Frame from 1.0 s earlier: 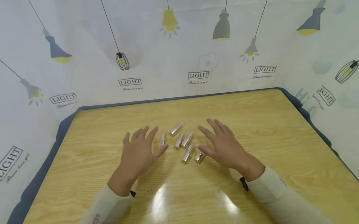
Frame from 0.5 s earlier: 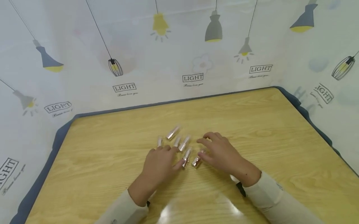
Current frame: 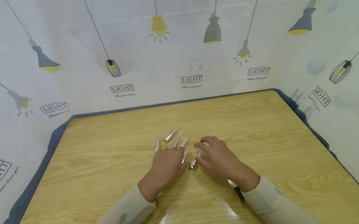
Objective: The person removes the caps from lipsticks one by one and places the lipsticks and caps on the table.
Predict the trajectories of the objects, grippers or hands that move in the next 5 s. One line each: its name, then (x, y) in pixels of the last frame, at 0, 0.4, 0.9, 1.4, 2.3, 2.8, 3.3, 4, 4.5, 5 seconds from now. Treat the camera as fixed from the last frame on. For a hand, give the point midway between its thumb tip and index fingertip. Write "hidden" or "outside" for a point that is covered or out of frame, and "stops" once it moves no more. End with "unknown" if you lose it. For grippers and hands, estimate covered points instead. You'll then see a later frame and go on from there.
red lipstick in gold tube: (185, 157) (186, 157) (185, 157) (180, 155) (186, 165) (185, 168) (186, 169) (188, 172) (193, 172) (207, 179)
clear lipstick cap: (186, 152) (187, 153) (187, 155) (183, 149) (187, 163) (186, 167) (185, 168) (176, 161) (177, 159) (184, 165)
left hand: (185, 157) (185, 160) (184, 160) (182, 156) (188, 164) (186, 167) (187, 168) (179, 160) (178, 158) (189, 163)
right hand: (194, 151) (195, 150) (192, 151) (186, 159) (185, 172) (183, 173) (185, 173) (186, 173) (190, 174) (204, 181)

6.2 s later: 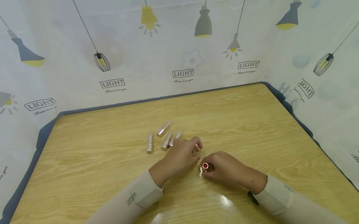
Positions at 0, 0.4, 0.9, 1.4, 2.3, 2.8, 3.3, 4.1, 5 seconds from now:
red lipstick in gold tube: (205, 167) (203, 165) (203, 164) (202, 162) (199, 163) stops
red lipstick in gold tube: hidden hidden hidden hidden (190, 154) (190, 154) (186, 153) (176, 141) (185, 150)
clear lipstick cap: hidden hidden hidden hidden (193, 148) (195, 148) (193, 151) (181, 136) (185, 144)
left hand: (200, 149) (201, 148) (201, 150) (200, 150) (193, 150) (189, 151) (183, 150) (173, 141) (185, 149)
right hand: (202, 171) (202, 168) (202, 167) (202, 165) (213, 167) (213, 172) (206, 173) (182, 159) (184, 153)

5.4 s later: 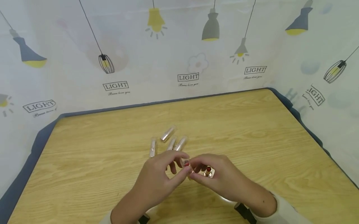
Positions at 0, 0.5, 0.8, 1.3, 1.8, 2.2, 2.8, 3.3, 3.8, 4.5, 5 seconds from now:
red lipstick in gold tube: (189, 167) (191, 168) (192, 168) (193, 171) (195, 171) (193, 171) (194, 172) (190, 181) (192, 188) (197, 180) (195, 178)
clear lipstick cap: (186, 162) (186, 164) (187, 164) (186, 168) (186, 168) (170, 160) (170, 154) (174, 156) (184, 163) (192, 162) (191, 162)
left hand: (190, 161) (191, 163) (192, 164) (193, 171) (194, 171) (181, 161) (179, 153) (184, 154) (191, 160) (195, 158) (194, 159)
right hand: (188, 169) (188, 173) (190, 173) (192, 175) (192, 176) (194, 176) (192, 177) (189, 185) (192, 187) (195, 179) (194, 176)

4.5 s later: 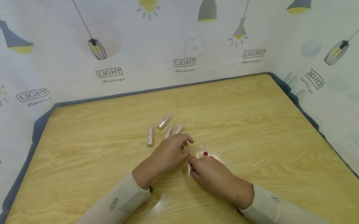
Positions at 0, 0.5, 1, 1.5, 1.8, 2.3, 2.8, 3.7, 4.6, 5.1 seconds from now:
red lipstick in gold tube: (150, 138) (150, 138) (150, 138) (150, 138) (150, 138) (150, 138) (150, 138) (152, 134) (158, 147) (167, 163)
clear lipstick cap: (150, 130) (150, 130) (150, 130) (150, 130) (150, 130) (150, 130) (150, 130) (151, 128) (159, 138) (167, 154)
left hand: (191, 146) (190, 147) (191, 148) (192, 148) (190, 148) (170, 140) (155, 129) (156, 130) (163, 139) (171, 154)
right hand: (191, 166) (190, 163) (191, 161) (192, 159) (191, 162) (184, 164) (175, 166) (177, 167) (172, 166) (171, 172)

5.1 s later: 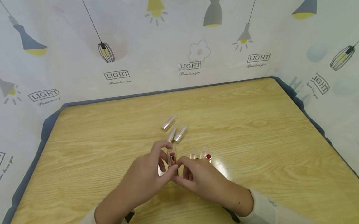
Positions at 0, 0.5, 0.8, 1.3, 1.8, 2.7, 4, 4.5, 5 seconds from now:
red lipstick in gold tube: (173, 161) (174, 170) (174, 177) (174, 182) (175, 179) (176, 182) (178, 182) (178, 178) (178, 178)
clear lipstick cap: (172, 154) (173, 165) (170, 173) (167, 180) (160, 174) (167, 150) (182, 154) stops
left hand: (175, 155) (178, 164) (179, 175) (177, 181) (169, 170) (174, 147) (185, 151) (166, 162) (176, 176)
right hand: (175, 172) (175, 176) (176, 181) (178, 182) (180, 182) (181, 184) (183, 183) stops

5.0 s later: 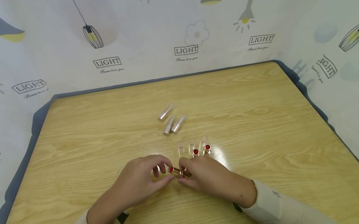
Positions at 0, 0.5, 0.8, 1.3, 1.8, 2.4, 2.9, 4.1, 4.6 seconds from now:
red lipstick in gold tube: (176, 172) (174, 167) (177, 160) (184, 156) stops
gold lipstick with clear cap: (165, 113) (165, 113) (165, 113) (165, 113) (165, 113) (165, 113) (165, 114) (161, 116) (174, 132)
left hand: (173, 170) (173, 165) (177, 159) (184, 155) (185, 153) (166, 121) (167, 113) (163, 119) (176, 132)
right hand: (182, 175) (187, 174) (193, 195) (192, 195) (191, 195) (190, 194) (189, 193) (183, 177) (183, 150)

